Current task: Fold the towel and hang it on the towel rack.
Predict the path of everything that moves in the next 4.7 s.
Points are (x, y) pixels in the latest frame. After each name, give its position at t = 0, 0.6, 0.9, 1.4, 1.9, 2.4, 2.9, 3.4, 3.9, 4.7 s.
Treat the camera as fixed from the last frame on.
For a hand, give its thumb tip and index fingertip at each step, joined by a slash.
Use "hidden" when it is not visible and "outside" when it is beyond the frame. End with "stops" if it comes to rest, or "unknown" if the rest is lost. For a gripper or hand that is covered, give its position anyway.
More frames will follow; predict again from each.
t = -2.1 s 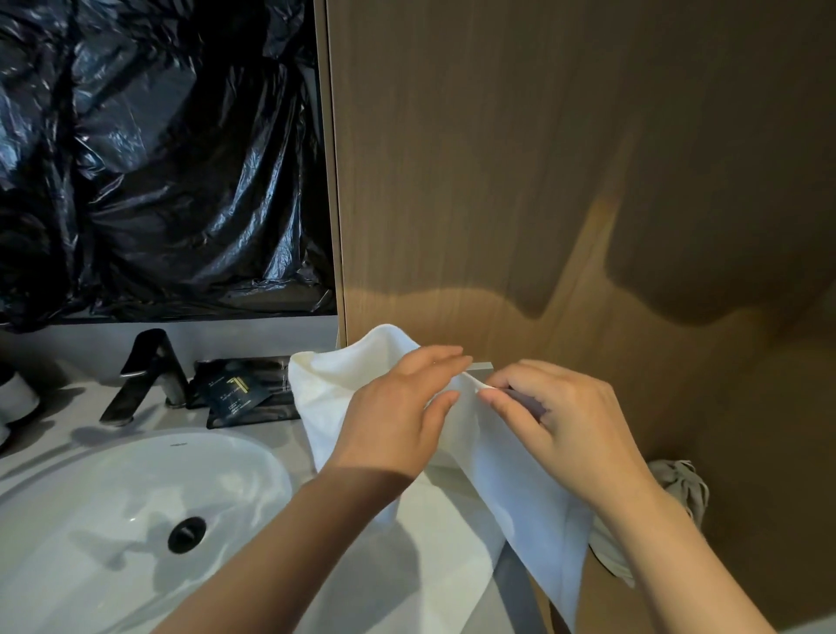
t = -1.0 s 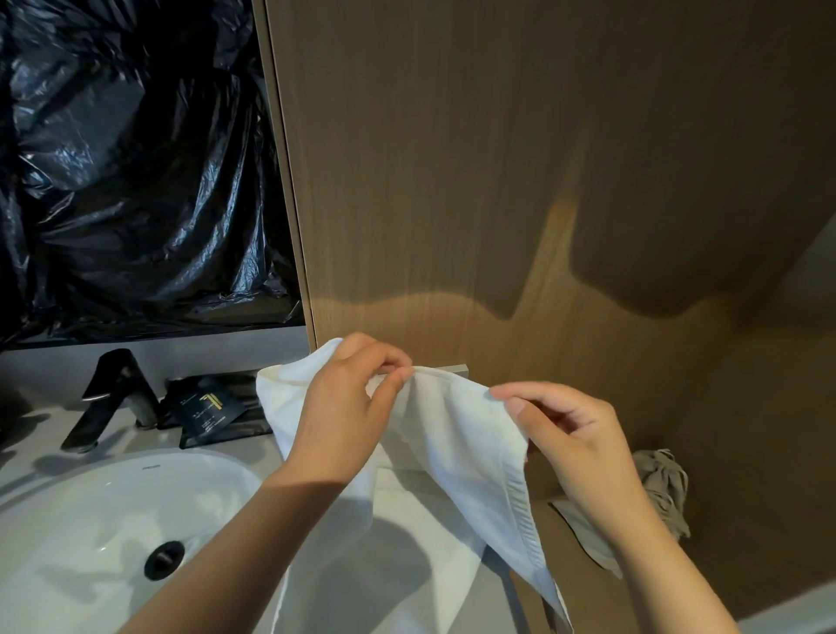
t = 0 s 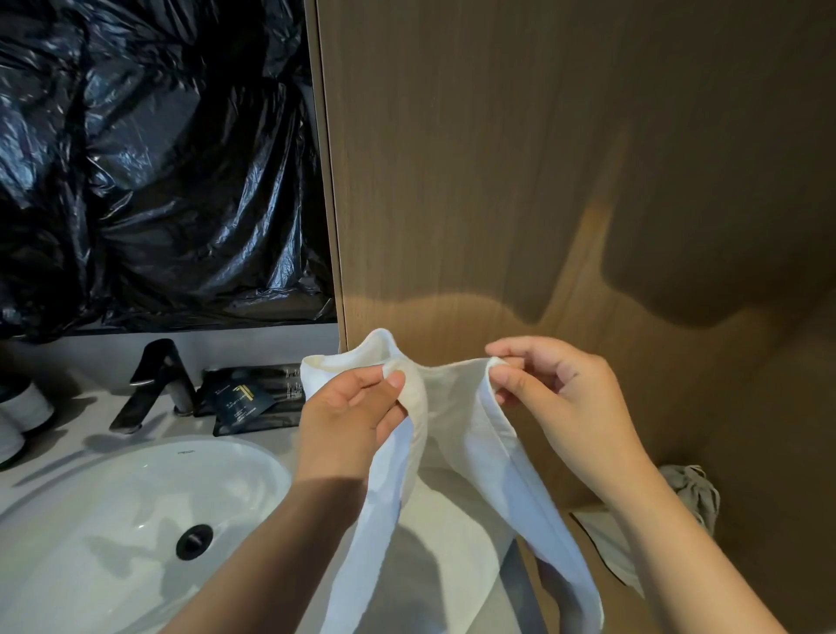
white towel: (438, 490) (461, 488) (460, 492) (461, 499) (459, 495) (438, 452) (436, 408) (451, 377) (432, 403) (434, 425)
left hand: (398, 377)/(398, 373) (453, 385)/(460, 374) (458, 381)/(471, 372) (459, 398)/(475, 383) (451, 366)/(465, 356) (419, 279)/(433, 270) (421, 220)/(440, 206) (404, 189)/(416, 192) (393, 205)/(408, 206) (479, 303)/(444, 282)
right hand: (498, 370)/(487, 356) (478, 381)/(475, 375) (473, 377)/(470, 370) (469, 377)/(470, 368) (461, 351)/(455, 348) (460, 305)/(465, 300) (463, 259)/(454, 267) (502, 220)/(491, 243) (489, 299)/(500, 333) (491, 308)/(484, 303)

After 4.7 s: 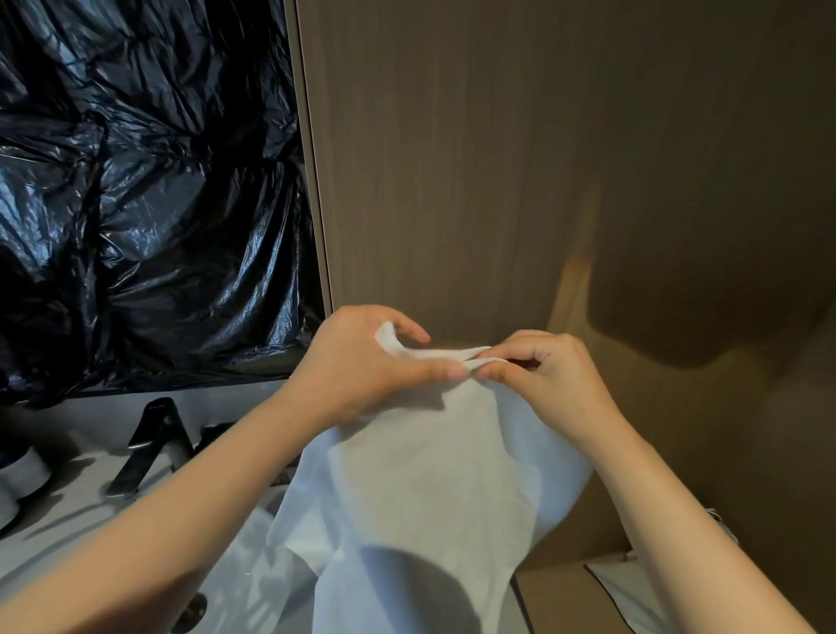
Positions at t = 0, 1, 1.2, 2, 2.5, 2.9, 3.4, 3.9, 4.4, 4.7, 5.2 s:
white towel: (425, 490) (405, 474) (397, 475) (392, 482) (446, 467) (470, 423) (468, 389) (461, 408) (481, 412) (491, 423) (492, 466)
left hand: (462, 368)/(430, 346) (397, 315)/(399, 318) (387, 308)/(389, 311) (384, 318)/(386, 324) (389, 307)/(389, 310) (378, 264)/(361, 284) (409, 223)/(402, 228) (400, 235)/(383, 244) (392, 242)/(374, 253) (445, 280)/(410, 283) (452, 323)/(450, 306)
right hand: (477, 367)/(470, 363) (521, 400)/(525, 418) (509, 418)/(498, 413) (564, 468)/(558, 466) (624, 366)/(622, 364) (648, 268)/(655, 258) (682, 258)/(682, 243) (650, 278)/(666, 275) (683, 249)/(673, 252) (692, 269)/(690, 267) (599, 325)/(603, 304)

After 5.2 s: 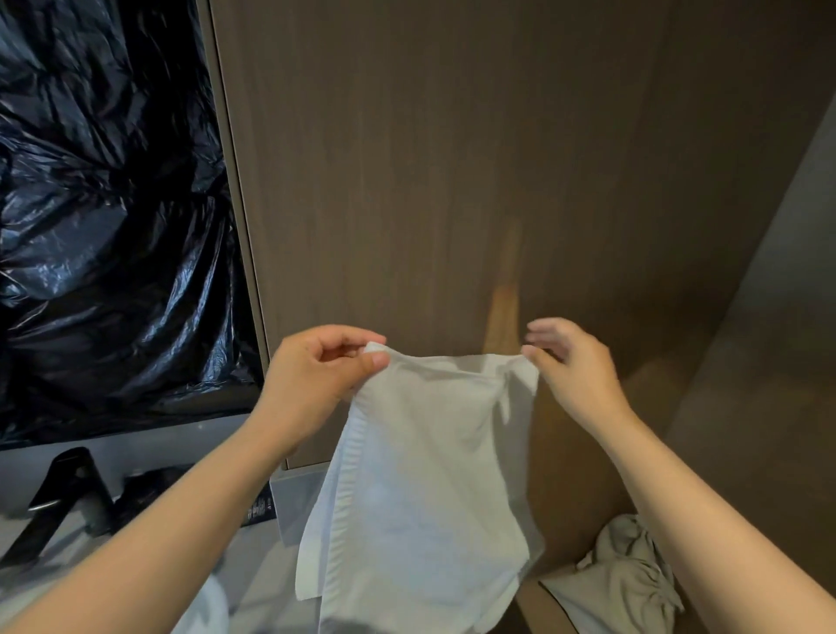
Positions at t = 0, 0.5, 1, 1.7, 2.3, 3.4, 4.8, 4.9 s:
white towel: (428, 494) (421, 536) (436, 531) (470, 511) (464, 492) (467, 512) (405, 477) (409, 482)
left hand: (383, 355)/(381, 339) (425, 385)/(408, 372) (419, 439)/(408, 432) (438, 472)/(412, 506) (426, 450)/(398, 483) (383, 480)/(376, 491) (288, 421)/(265, 440) (290, 426)/(267, 441)
right hand: (524, 349)/(527, 330) (435, 379)/(429, 387) (440, 380)/(431, 391) (495, 312)/(488, 325) (527, 240)/(520, 243) (548, 298)/(536, 307) (590, 300)/(574, 318) (589, 306)/(574, 324)

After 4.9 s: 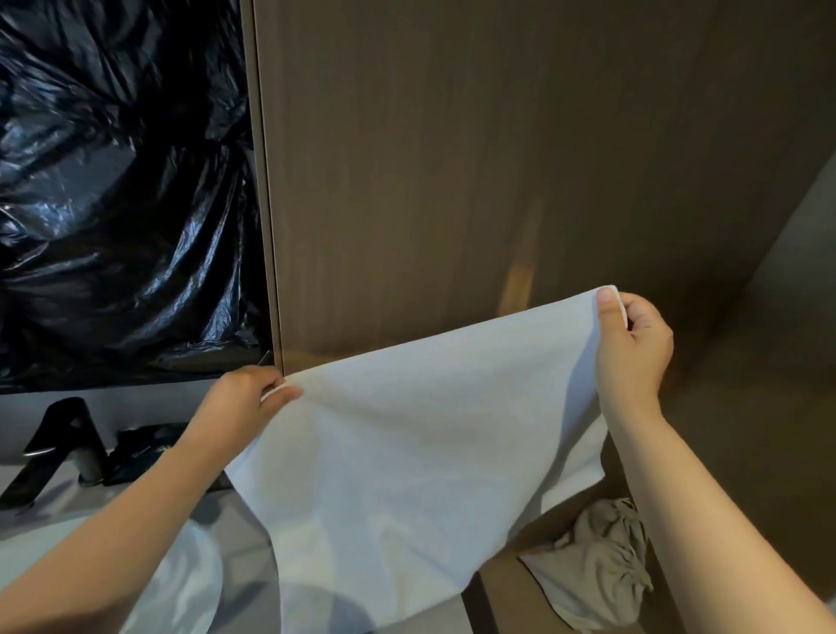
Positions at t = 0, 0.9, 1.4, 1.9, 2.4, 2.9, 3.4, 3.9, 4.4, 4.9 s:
white towel: (415, 451) (438, 464) (426, 468) (417, 475) (418, 474) (438, 513) (483, 527) (499, 519) (508, 496) (503, 487)
left hand: (295, 389)/(271, 402) (263, 387)/(266, 393) (268, 383)/(257, 397) (271, 372)/(266, 381) (417, 339)/(401, 356) (482, 362)/(444, 369) (455, 403)/(451, 415) (476, 413)/(467, 392) (466, 440)/(472, 428) (405, 448)/(370, 475)
right hand: (612, 289)/(593, 307) (621, 307)/(606, 322) (619, 326)/(606, 347) (604, 355)/(597, 373) (515, 383)/(517, 365) (478, 388)/(461, 389) (497, 395)/(472, 401) (508, 363)/(500, 384) (554, 321)/(544, 350) (579, 302)/(566, 331)

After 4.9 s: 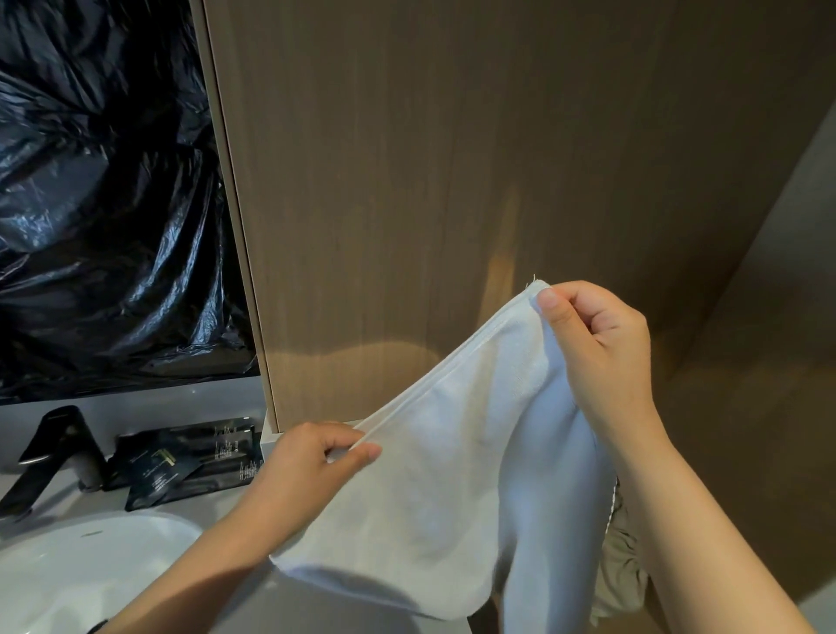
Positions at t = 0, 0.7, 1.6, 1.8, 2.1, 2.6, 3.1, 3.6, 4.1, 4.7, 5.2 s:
white towel: (477, 477) (512, 430) (485, 356) (454, 366) (429, 382) (412, 356) (427, 383) (418, 395) (419, 444) (398, 483) (388, 489)
left hand: (383, 442)/(350, 470) (314, 388)/(308, 399) (329, 172)/(325, 196) (290, 161)/(293, 173) (256, 183)/(258, 198) (229, 185)/(232, 185) (302, 217)/(296, 226) (369, 250)/(360, 261) (412, 343)/(405, 329) (381, 374)/(390, 362) (384, 368)/(390, 355)
right hand: (545, 288)/(534, 318) (613, 254)/(592, 276) (740, 197)/(709, 253) (678, 210)/(661, 259) (623, 219)/(608, 257) (636, 225)/(623, 263) (582, 249)/(578, 281) (507, 284)/(498, 315) (451, 339)/(442, 351) (416, 361)/(404, 340) (416, 351)/(415, 365)

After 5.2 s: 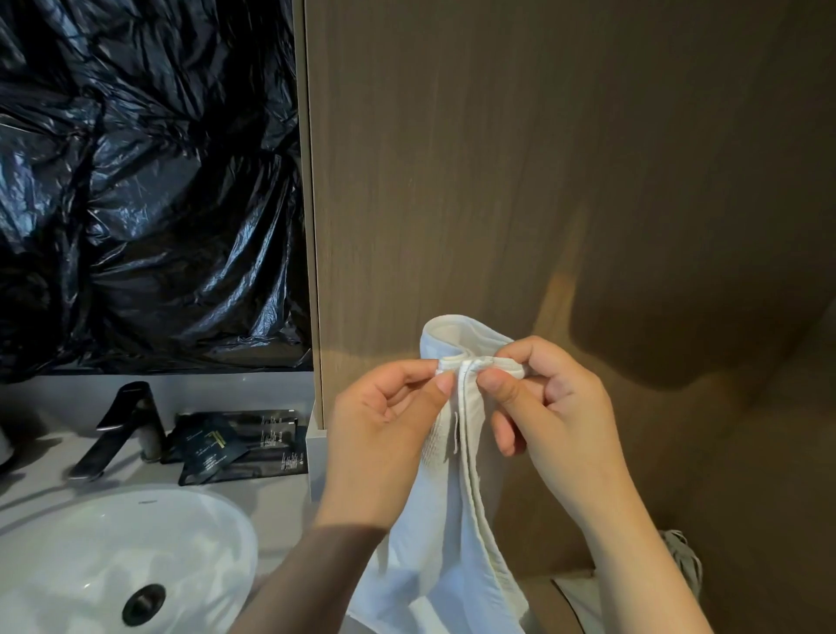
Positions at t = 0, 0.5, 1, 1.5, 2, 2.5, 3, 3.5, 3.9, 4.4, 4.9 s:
white towel: (444, 503) (437, 519) (432, 526) (410, 480) (392, 419) (429, 406) (434, 458) (438, 451) (458, 455) (471, 456) (419, 536)
left hand: (446, 380)/(452, 367) (442, 387)/(453, 375) (453, 409)/(455, 379) (400, 350)/(403, 318) (336, 274)/(340, 240) (340, 247)/(327, 207) (440, 290)/(407, 240) (449, 285)/(406, 229) (436, 372)/(436, 355) (408, 418)/(406, 427) (359, 444)/(336, 471)
right hand: (484, 367)/(480, 380) (470, 380)/(470, 388) (467, 383)/(466, 389) (503, 390)/(512, 386) (513, 333)/(535, 343) (581, 271)/(561, 291) (536, 302)/(521, 275) (471, 300)/(506, 331) (464, 293)/(482, 311) (513, 251)/(523, 287) (564, 354)/(565, 401)

